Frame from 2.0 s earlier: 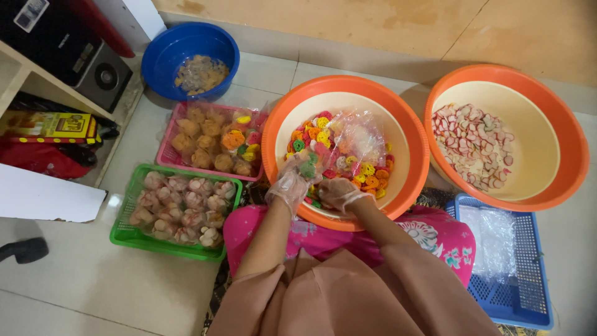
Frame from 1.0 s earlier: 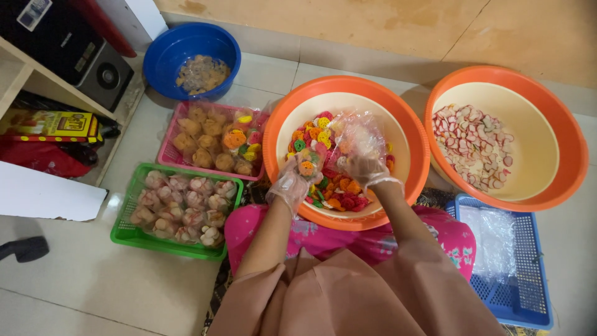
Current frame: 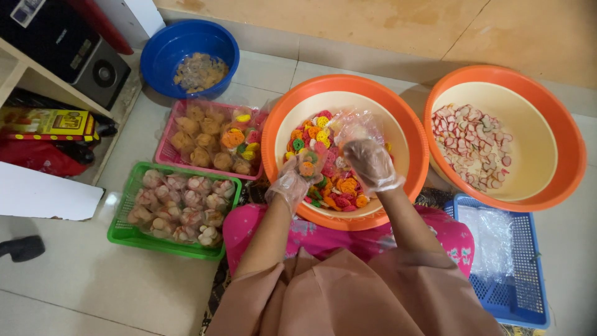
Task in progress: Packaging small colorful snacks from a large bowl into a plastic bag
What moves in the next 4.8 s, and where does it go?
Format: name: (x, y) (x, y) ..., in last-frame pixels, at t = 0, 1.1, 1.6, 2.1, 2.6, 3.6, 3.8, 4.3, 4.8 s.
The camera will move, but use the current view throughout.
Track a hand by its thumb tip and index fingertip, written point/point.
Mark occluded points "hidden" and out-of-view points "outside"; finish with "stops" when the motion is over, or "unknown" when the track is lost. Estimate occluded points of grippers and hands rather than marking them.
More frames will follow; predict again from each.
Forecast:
right hand: (346, 152)/(346, 154) (341, 190)/(340, 180) (349, 194)/(353, 189) (333, 150)/(333, 147) (353, 149)/(351, 146) (353, 198)/(360, 198) (352, 194)/(354, 199) (351, 163)/(359, 163) (315, 152)/(317, 156)

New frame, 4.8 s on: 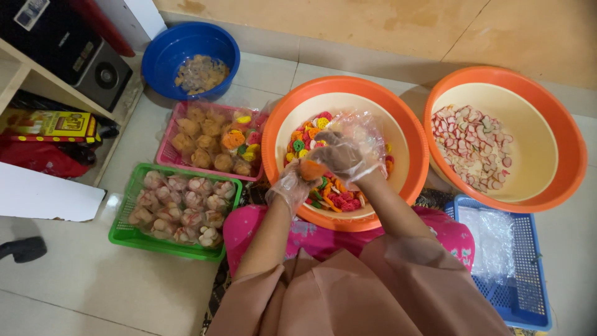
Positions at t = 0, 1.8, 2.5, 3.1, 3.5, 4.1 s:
right hand: (315, 152)/(318, 155) (367, 195)/(368, 188) (365, 149)/(356, 140) (357, 156)/(361, 151) (348, 174)/(351, 159) (364, 187)/(357, 186)

